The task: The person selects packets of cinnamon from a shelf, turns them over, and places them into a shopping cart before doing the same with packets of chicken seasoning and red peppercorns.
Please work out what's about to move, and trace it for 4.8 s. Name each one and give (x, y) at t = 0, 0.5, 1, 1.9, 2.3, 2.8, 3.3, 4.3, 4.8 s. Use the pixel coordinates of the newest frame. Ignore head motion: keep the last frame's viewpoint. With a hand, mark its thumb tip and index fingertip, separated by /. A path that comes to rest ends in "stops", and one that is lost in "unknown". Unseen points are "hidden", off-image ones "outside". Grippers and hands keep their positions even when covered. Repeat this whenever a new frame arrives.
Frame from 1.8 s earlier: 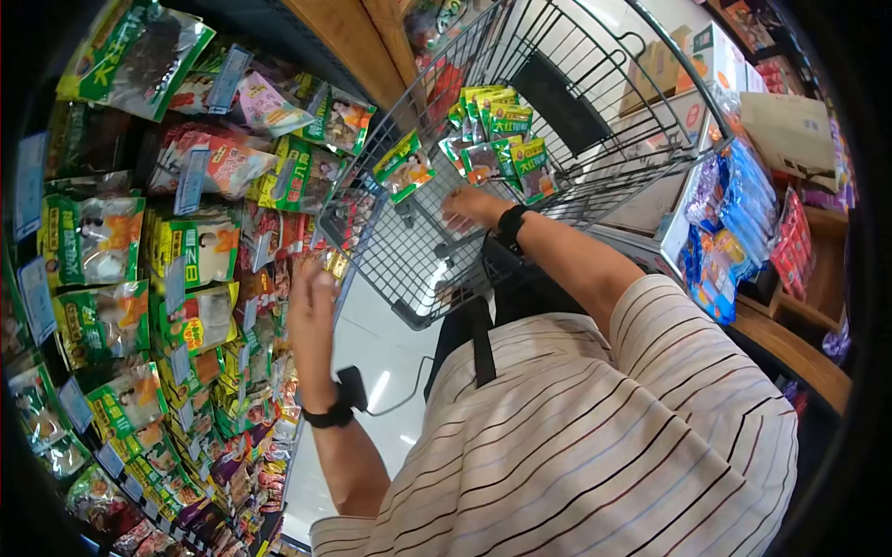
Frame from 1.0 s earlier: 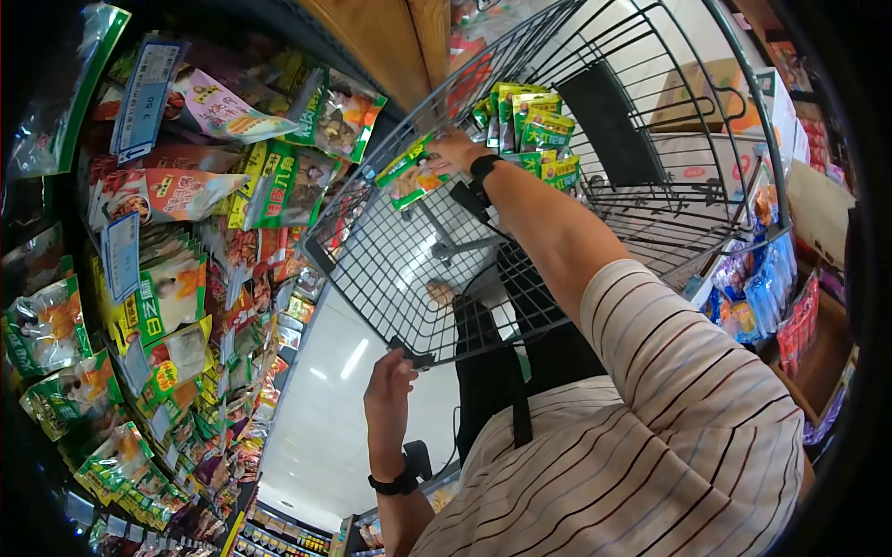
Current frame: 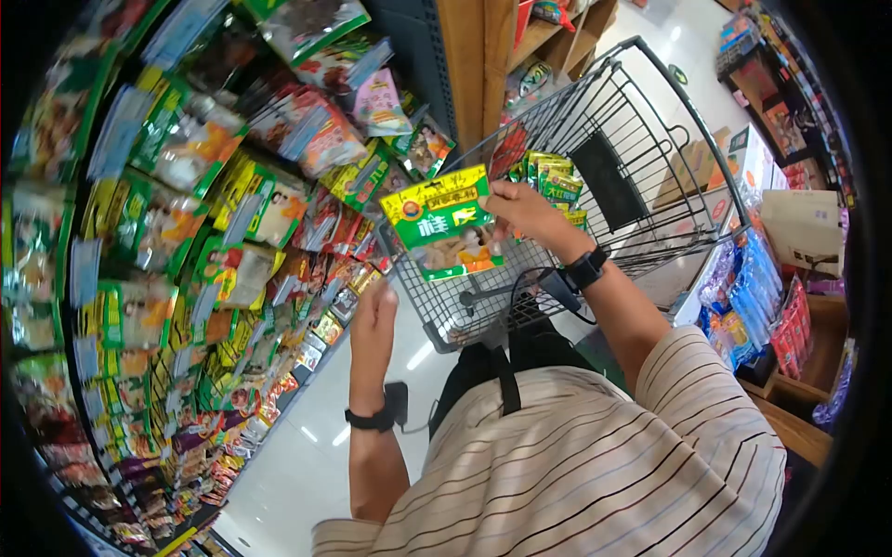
green and yellow cinnamon packet: (443, 224) (338, 304) (298, 338) (250, 352) (264, 347) (258, 322) (235, 325) (213, 282) (178, 274)
left hand: (390, 295)/(385, 283) (293, 338)/(306, 315) (253, 388)/(267, 358) (229, 391)/(240, 352) (220, 383)/(234, 348) (252, 381)/(249, 355) (238, 380)/(238, 344) (78, 305)/(83, 276) (56, 333)/(69, 300)
right hand: (482, 201)/(479, 208) (383, 296)/(396, 300) (340, 337)/(339, 341) (293, 407)/(280, 392) (276, 341)/(283, 335) (282, 332)/(302, 335) (274, 395)/(257, 380) (191, 255)/(189, 236) (145, 258)/(155, 249)

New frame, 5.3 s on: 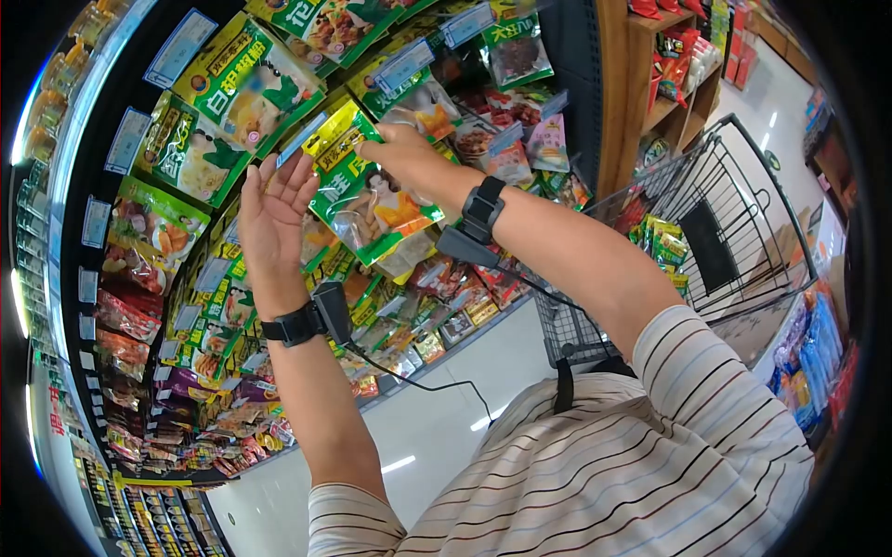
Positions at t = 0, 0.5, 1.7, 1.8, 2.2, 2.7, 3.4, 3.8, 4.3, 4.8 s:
green and yellow cinnamon packet: (365, 184) (365, 179) (355, 162) stops
green and yellow red peppercorn packet: hidden hidden (648, 276) (648, 276) (648, 276) (648, 276) (648, 276) (646, 279) (624, 256) (584, 257)
left hand: (248, 170)/(277, 157) (251, 171)/(281, 157) (544, 284)/(549, 290) (556, 277)/(559, 285) (588, 266)/(589, 278) (605, 264)/(608, 277) (617, 257)/(618, 272) (627, 258)/(627, 271) (612, 252)/(608, 234) (572, 258)/(570, 255)
right hand: (357, 150)/(365, 149) (360, 142)/(364, 147) (599, 252)/(595, 256) (616, 246)/(612, 250) (659, 252)/(659, 254) (669, 275)/(670, 265) (671, 286)/(668, 279) (649, 279)/(645, 271) (634, 257)/(631, 252) (624, 262)/(621, 259)

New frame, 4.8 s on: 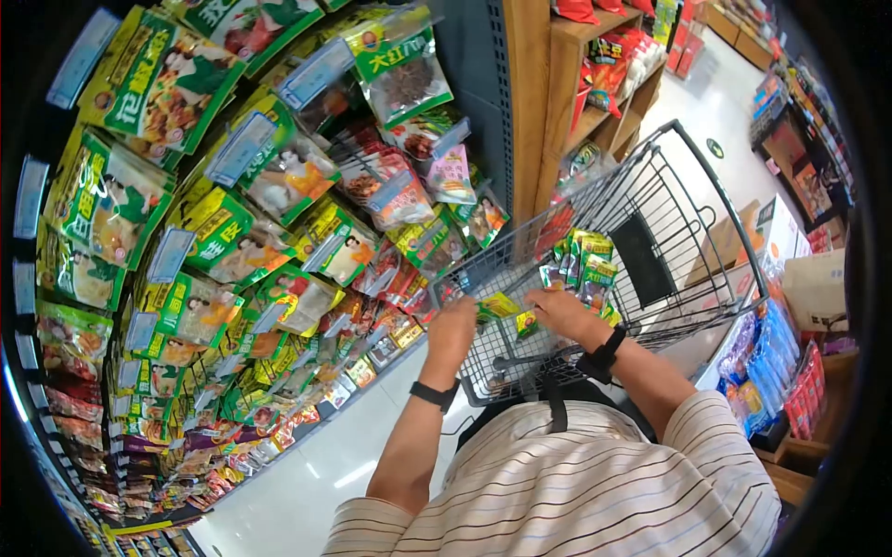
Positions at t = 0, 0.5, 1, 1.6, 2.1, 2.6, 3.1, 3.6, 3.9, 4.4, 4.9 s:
green and yellow red peppercorn packet: (492, 305) (411, 309) (394, 303) (396, 277) (422, 236) (441, 207) (437, 197) (432, 172) (421, 155) (372, 137) (350, 122)
blue price tag: (315, 72) (315, 72) (315, 72) (315, 72) (315, 72) (315, 72) (315, 72) (316, 74) (319, 70) (306, 52) (304, 54)
left hand: (476, 311)/(474, 307) (371, 314)/(377, 310) (347, 313)/(355, 306) (347, 297)/(353, 291) (398, 264)/(398, 251) (397, 230)/(402, 223) (351, 189)/(340, 170) (311, 113)/(302, 105) (310, 112)/(305, 93) (301, 95)/(290, 79) (302, 98)/(288, 83)
right hand: (537, 310)/(534, 306) (524, 319)/(523, 317) (482, 287)/(483, 297) (421, 278)/(420, 277) (450, 242)/(442, 232) (475, 208)/(466, 198) (468, 196)/(463, 190) (458, 175)/(453, 170) (448, 156)/(443, 150) (390, 130)/(382, 126) (366, 108)/(368, 114)

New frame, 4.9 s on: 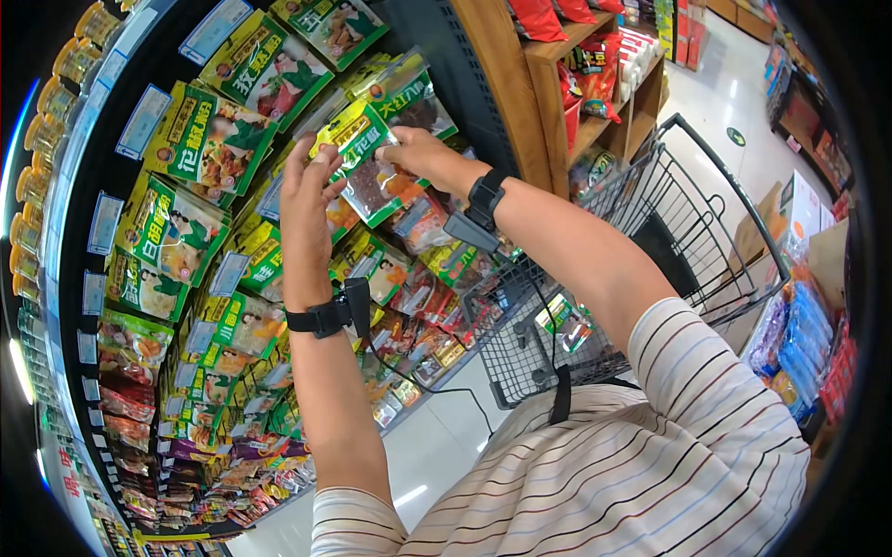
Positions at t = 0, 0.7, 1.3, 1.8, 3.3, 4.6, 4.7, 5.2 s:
green and yellow red peppercorn packet: (563, 322) (563, 322) (563, 322) (563, 322) (549, 290) (470, 209) (468, 207) (435, 187)
blue price tag: (319, 117) (334, 130) hidden hidden hidden (332, 130) stops
left hand: (321, 153)/(312, 140) (350, 187)/(341, 173) (551, 299)/(549, 301) (543, 316)/(536, 318) (522, 281)/(522, 281) (333, 149)/(341, 145) (329, 148)/(339, 142) (311, 151)/(331, 142)
right hand: (377, 152)/(381, 155) (458, 195)/(459, 201) (597, 281)/(595, 289) (592, 303)/(591, 313) (566, 289)/(559, 287) (501, 211)/(493, 206) (497, 209)/(490, 204) (458, 187)/(453, 185)

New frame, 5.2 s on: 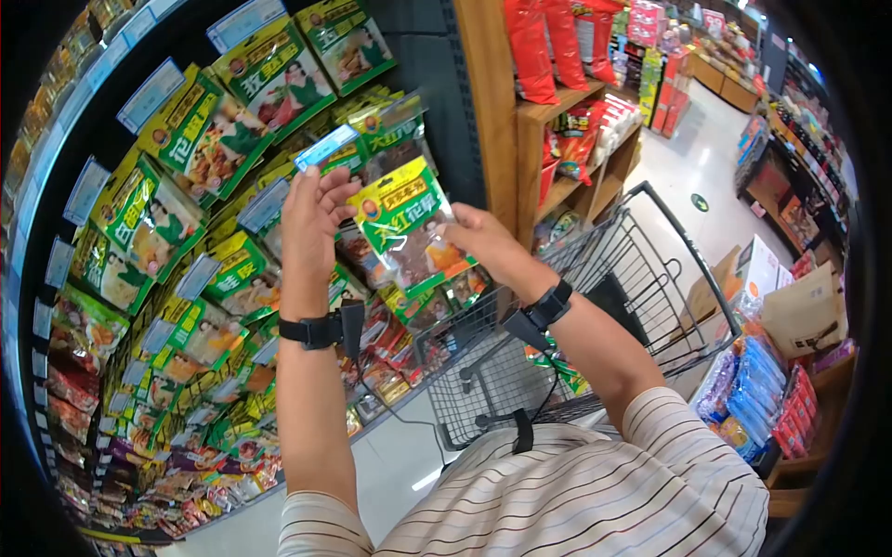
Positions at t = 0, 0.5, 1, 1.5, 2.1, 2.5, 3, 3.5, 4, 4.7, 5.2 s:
green and yellow red peppercorn packet: (414, 227) (387, 207) (373, 187) (377, 210) (375, 198) (364, 196) (353, 191) (348, 183) stops
left hand: (308, 171)/(327, 165) (310, 172)/(317, 159) (326, 170)/(328, 160) (309, 174)/(322, 170) (309, 170)/(321, 166) (306, 170)/(318, 167) (306, 169)/(314, 160) (313, 181)/(321, 176) (372, 215)/(360, 203) (418, 187)/(409, 179) (493, 330)/(494, 331)
right hand: (437, 230)/(431, 227) (409, 206)/(406, 207) (412, 214)/(412, 194) (408, 239)/(394, 224) (410, 219)/(401, 201) (391, 195)/(388, 188) (377, 182)/(375, 180) (380, 190)/(380, 192) (457, 287)/(452, 288) (513, 314)/(508, 320) (561, 338)/(560, 341)

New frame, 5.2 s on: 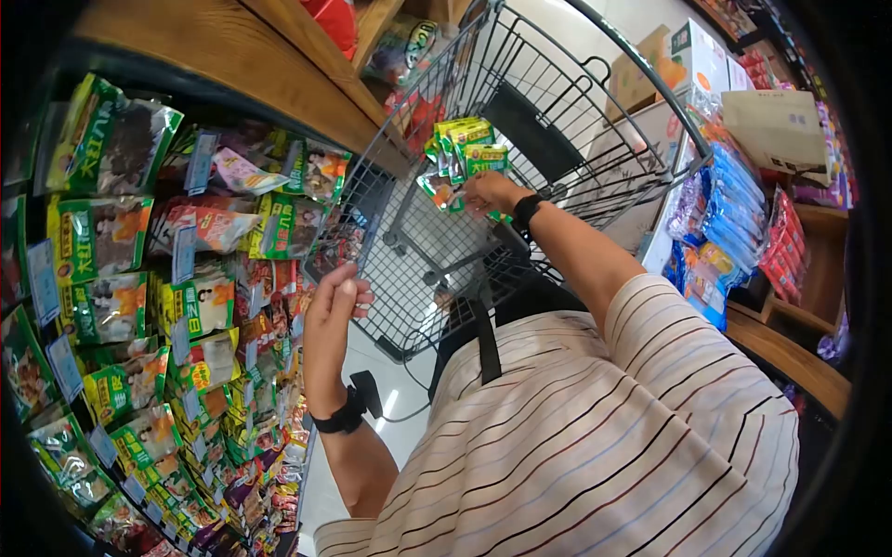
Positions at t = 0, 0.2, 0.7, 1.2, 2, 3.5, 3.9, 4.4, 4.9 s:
green and yellow red peppercorn packet: (485, 166) (485, 166) (485, 167) (486, 177) (382, 316) (258, 402) (236, 424) (252, 420) (254, 401)
left hand: (347, 280)/(356, 268) (354, 269)/(363, 260) (426, 240)/(432, 246) (434, 240)/(439, 244) (365, 329)/(352, 300) (270, 422)/(258, 401) (264, 434)/(250, 399) (248, 431)/(241, 400) (259, 424)/(235, 400)
right hand: (465, 191)/(465, 194) (483, 165)/(482, 168) (486, 152)/(487, 142) (492, 160)/(490, 158) (385, 289)/(389, 281) (286, 400)/(280, 386) (285, 437)/(270, 417) (280, 410)/(277, 396) (292, 395)/(301, 389)

